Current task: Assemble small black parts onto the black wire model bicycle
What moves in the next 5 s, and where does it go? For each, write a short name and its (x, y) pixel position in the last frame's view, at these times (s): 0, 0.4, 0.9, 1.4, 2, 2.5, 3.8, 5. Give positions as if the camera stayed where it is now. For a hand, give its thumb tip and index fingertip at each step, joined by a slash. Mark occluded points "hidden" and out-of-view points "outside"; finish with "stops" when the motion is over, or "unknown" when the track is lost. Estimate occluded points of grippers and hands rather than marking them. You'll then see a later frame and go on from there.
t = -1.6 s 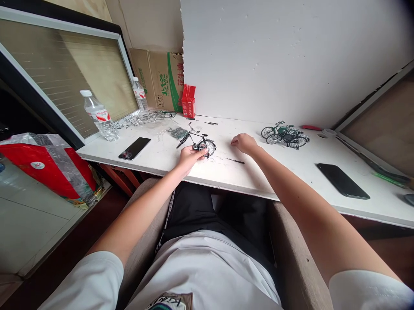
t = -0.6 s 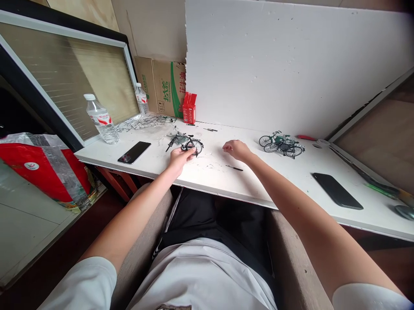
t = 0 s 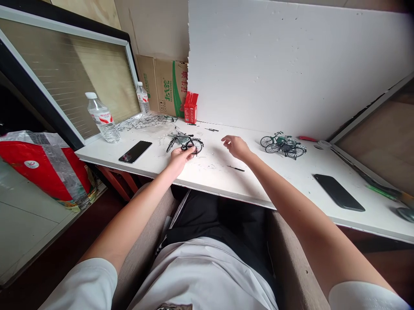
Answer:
left hand: (196, 148)/(192, 147) (198, 149)/(194, 148) (198, 149)/(194, 148) (200, 151)/(196, 149) (201, 151)/(197, 150) (202, 152)/(197, 150) (204, 154)/(199, 152) (205, 155)/(200, 153)
right hand: (229, 145)/(222, 142) (245, 151)/(241, 141) (238, 150)/(234, 152) (234, 150)/(232, 152) (239, 151)/(233, 151) (239, 152)/(233, 154) (233, 164)/(230, 164) (236, 163)/(234, 166)

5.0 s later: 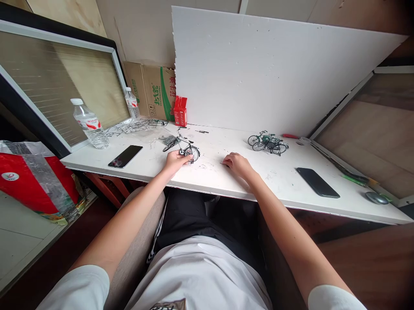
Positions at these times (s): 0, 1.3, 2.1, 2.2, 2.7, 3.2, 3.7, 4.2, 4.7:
black wire model bicycle: (183, 148) (195, 150) (195, 152) (195, 152) (194, 153) (193, 154) stops
left hand: (195, 155)/(190, 154) (207, 159)/(203, 158) (208, 162)/(204, 159) (207, 163)/(204, 159) (207, 164)/(204, 161) (206, 165)/(202, 161) stops
right hand: (226, 161)/(224, 164) (209, 159)/(207, 162) (214, 162)/(208, 163) (214, 162)/(208, 164) (215, 164)/(207, 165) (213, 163)/(207, 166) stops

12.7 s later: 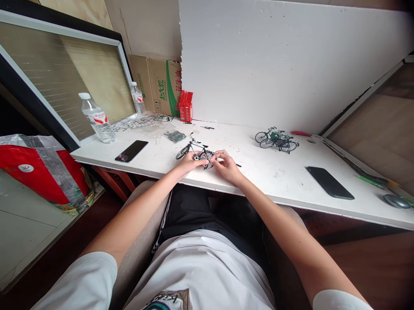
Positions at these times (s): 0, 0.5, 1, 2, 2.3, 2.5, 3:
right hand: (210, 159)/(210, 161) (210, 160)/(210, 161) (210, 159)/(211, 161) (210, 159)/(211, 161) (211, 159)/(211, 161) (211, 159)/(211, 161) (223, 149)/(221, 153)

